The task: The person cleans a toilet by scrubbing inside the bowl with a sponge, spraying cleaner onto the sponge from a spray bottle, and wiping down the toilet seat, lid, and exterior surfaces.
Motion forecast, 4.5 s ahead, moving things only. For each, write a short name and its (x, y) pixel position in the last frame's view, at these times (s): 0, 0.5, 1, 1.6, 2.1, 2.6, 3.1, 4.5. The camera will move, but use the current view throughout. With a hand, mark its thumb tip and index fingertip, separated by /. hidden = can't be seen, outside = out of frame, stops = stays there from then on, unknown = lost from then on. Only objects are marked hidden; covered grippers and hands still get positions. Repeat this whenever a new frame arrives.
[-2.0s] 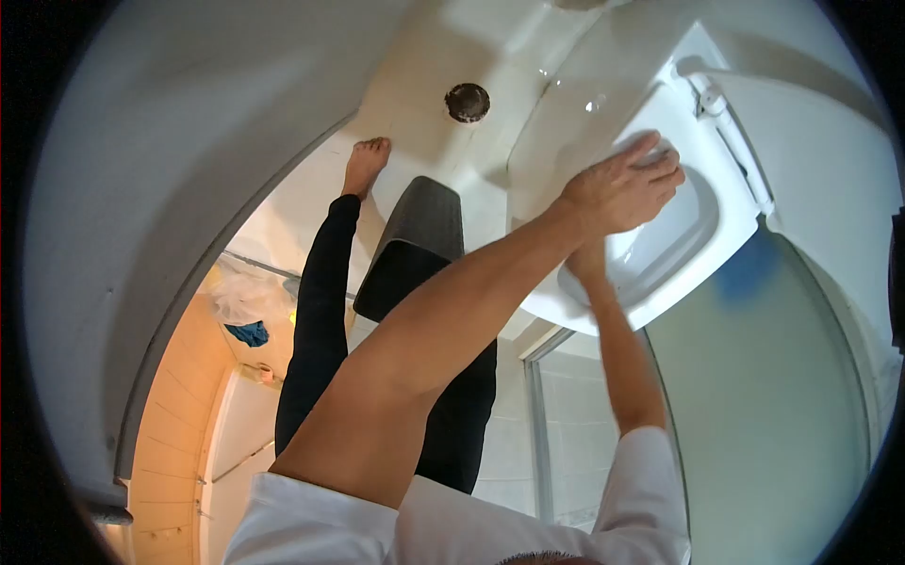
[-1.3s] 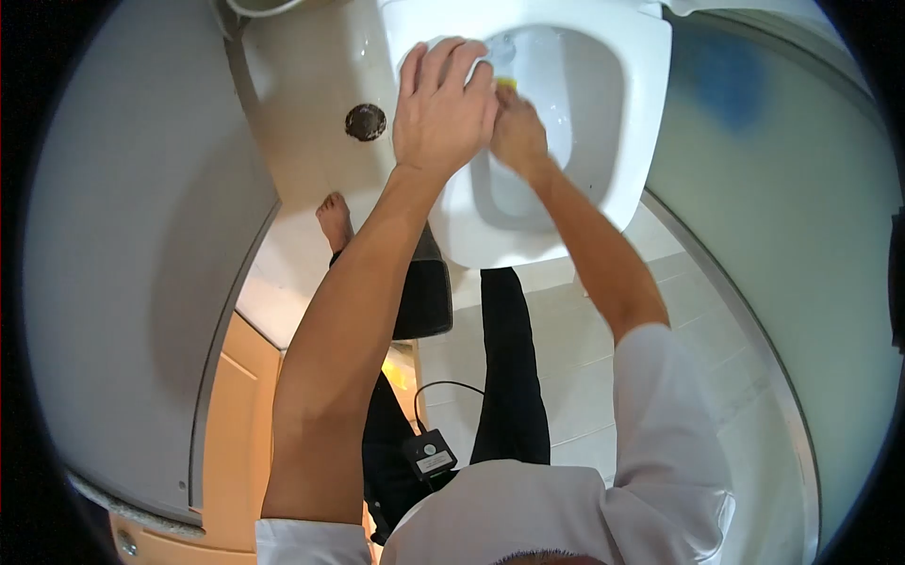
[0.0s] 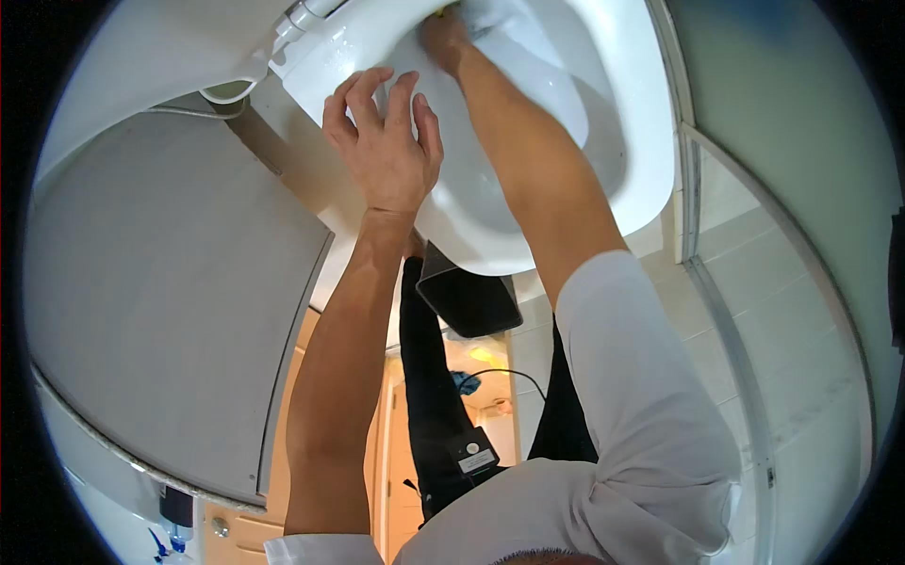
yellow and green sponge: (441, 13) (438, 34) (483, 38) outside (576, 158) (576, 108) (410, 32) (420, 126)
left hand: (418, 98)/(418, 72) (416, 98)/(417, 72) (417, 98)/(417, 70) (426, 91)/(424, 65) (479, 115)/(480, 85) (560, 99)/(563, 74) (477, 24)/(451, 0) (420, 95)/(410, 86)
right hand: (417, 35)/(417, 21) (436, 50)/(440, 50) (470, 61)/(473, 59) (549, 27)/(528, 9) (593, 165)/(591, 156) (558, 210)/(553, 195) (550, 220)/(550, 205) (511, 182)/(513, 156)

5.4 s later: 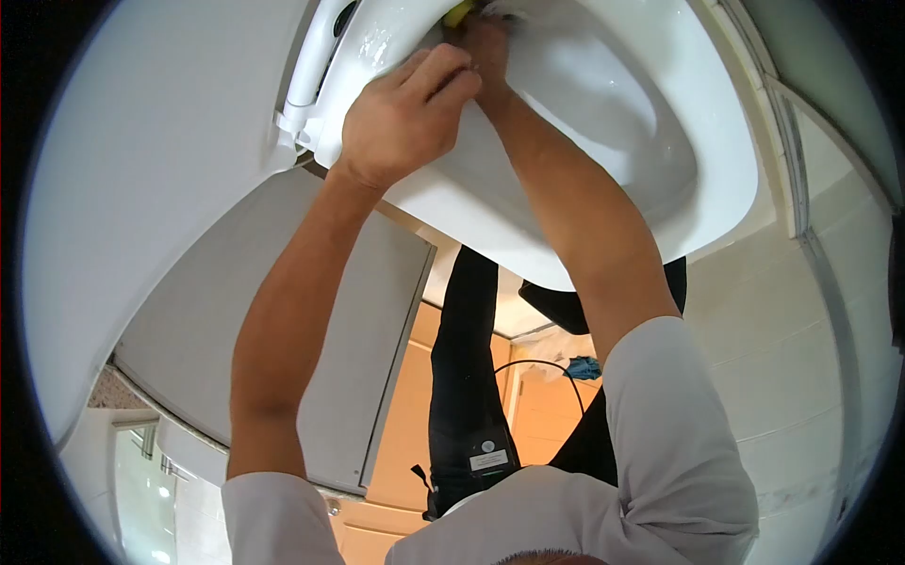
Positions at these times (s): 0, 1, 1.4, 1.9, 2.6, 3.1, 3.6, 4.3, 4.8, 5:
yellow and green sponge: (458, 14) (477, 57) (465, 38) (494, 50) (536, 71) (530, 39) hidden hidden hidden hidden
left hand: (447, 86)/(472, 76) (439, 75)/(463, 64) (437, 76)/(461, 59) (437, 77)/(452, 66) (442, 75)/(451, 61) (446, 73)/(454, 58) (448, 73)/(473, 50) (428, 69)/(458, 45) (432, 73)/(458, 44) (435, 73)/(460, 43)
right hand: (431, 42)/(439, 30) (441, 65)/(445, 53) (466, 57)/(476, 40) (487, 50)/(488, 35) (522, 98)/(524, 69) (504, 79)/(500, 63) (462, 24)/(459, 19) outside (459, 64)/(455, 51) (473, 64)/(463, 51)

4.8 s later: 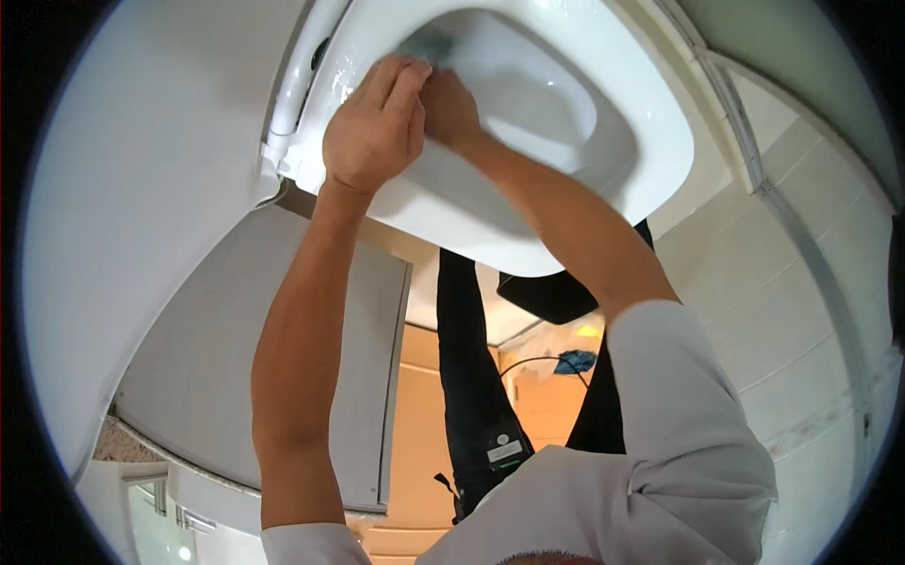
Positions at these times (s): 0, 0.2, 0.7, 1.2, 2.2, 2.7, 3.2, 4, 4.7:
yellow and green sponge: hidden hidden (464, 56) (521, 93) (429, 35) (423, 24) (462, 71) (503, 146) (536, 218)
left hand: (405, 90)/(426, 63) (407, 91)/(427, 62) (396, 99)/(414, 69) (547, 114)/(507, 80) (466, 39)/(444, 38) outside (487, 78)/(467, 52) (461, 207)/(449, 211) (530, 204)/(518, 208)
right hand: (418, 85)/(413, 74) (430, 83)/(420, 73) (448, 91)/(436, 81) (559, 149)/(537, 122) (547, 164)/(523, 128) (545, 168)/(532, 129) (541, 169)/(545, 125) (552, 158)/(561, 119) (569, 181)/(561, 143)

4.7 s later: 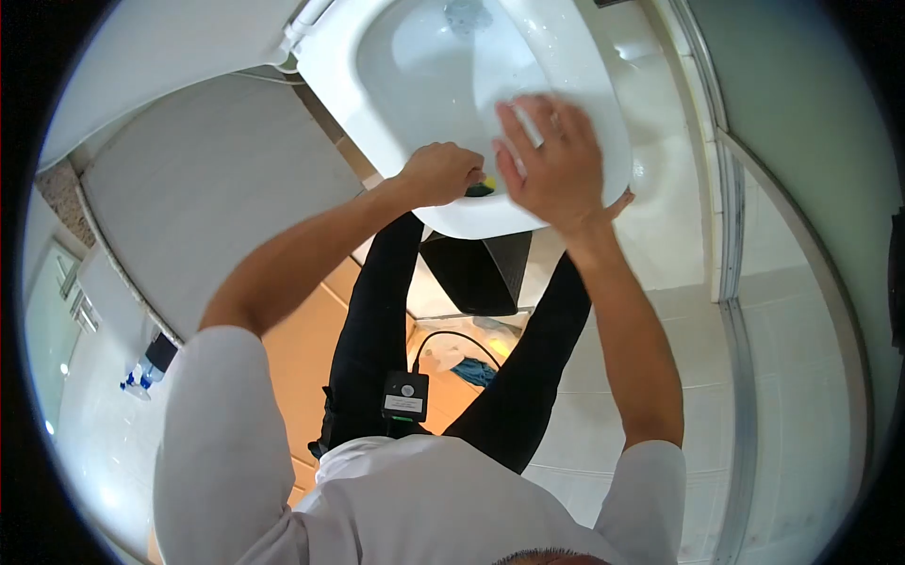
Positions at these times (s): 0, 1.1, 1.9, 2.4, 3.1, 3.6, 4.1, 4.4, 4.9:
yellow and green sponge: (479, 185) (563, 84) (540, 106) (498, 108) (397, 3) (365, 84) (418, 152) (447, 112) (439, 59)
white toilet seat: (577, 68) (549, 25) (278, 158) (156, 94) (171, 69) (182, 68) stops
left hand: (479, 170)/(469, 171) (513, 243)/(506, 198) (196, 337)/(160, 281) unknown
right hand: (502, 143)/(505, 105) (552, 97)/(584, 51) (549, 101)/(552, 86) (504, 105)/(507, 97) (390, 13)/outside (369, 104)/(359, 88) (424, 168)/(413, 145) (452, 126)/(454, 120) (457, 92)/(444, 68)

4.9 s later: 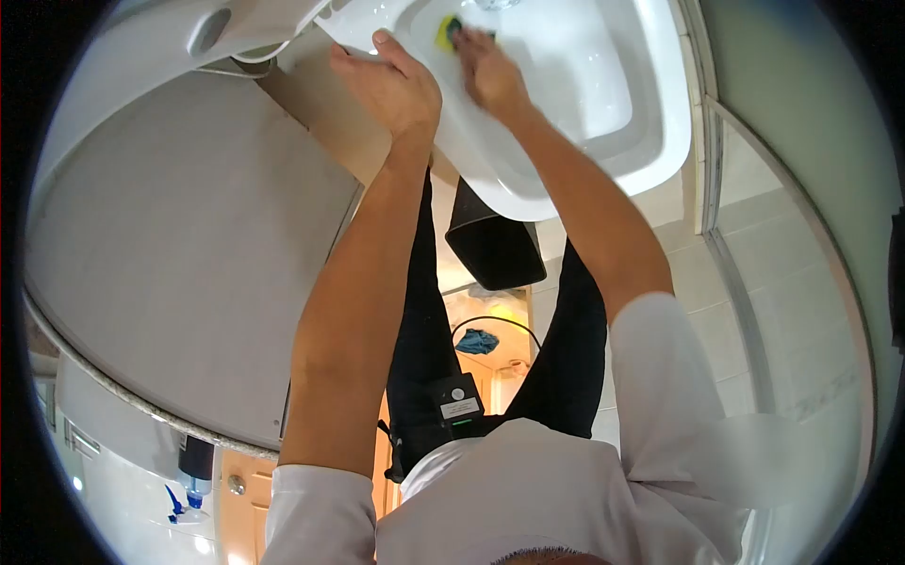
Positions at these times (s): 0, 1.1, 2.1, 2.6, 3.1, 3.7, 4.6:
yellow and green sponge: (451, 34) (544, 62) (503, 190) (640, 185) (634, 156) (623, 112) (535, 95)
right hand: (474, 71)/(457, 44) (548, 78)/(533, 63) (501, 191)/(493, 170) (646, 199)/(630, 185) outside (632, 64)/(623, 48) (525, 112)/(533, 81)

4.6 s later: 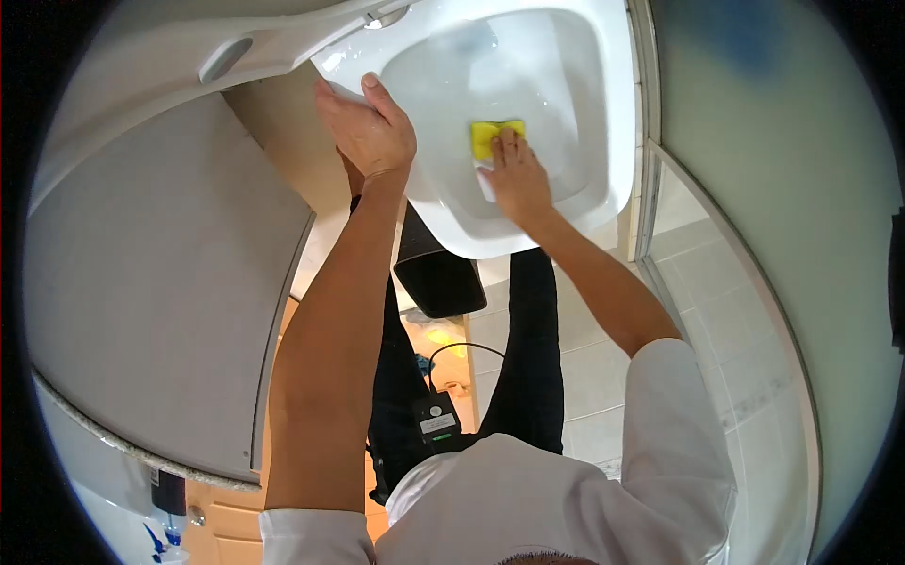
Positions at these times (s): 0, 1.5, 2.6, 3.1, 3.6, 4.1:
yellow and green sponge: (496, 138) (449, 82) (459, 45) (447, 69) (438, 76) (534, 140)
right hand: (485, 154)/(495, 125) (448, 93)/(440, 73) (463, 57)/(460, 48) (453, 84)/(451, 63) (446, 89)/(449, 65) (527, 137)/(533, 108)

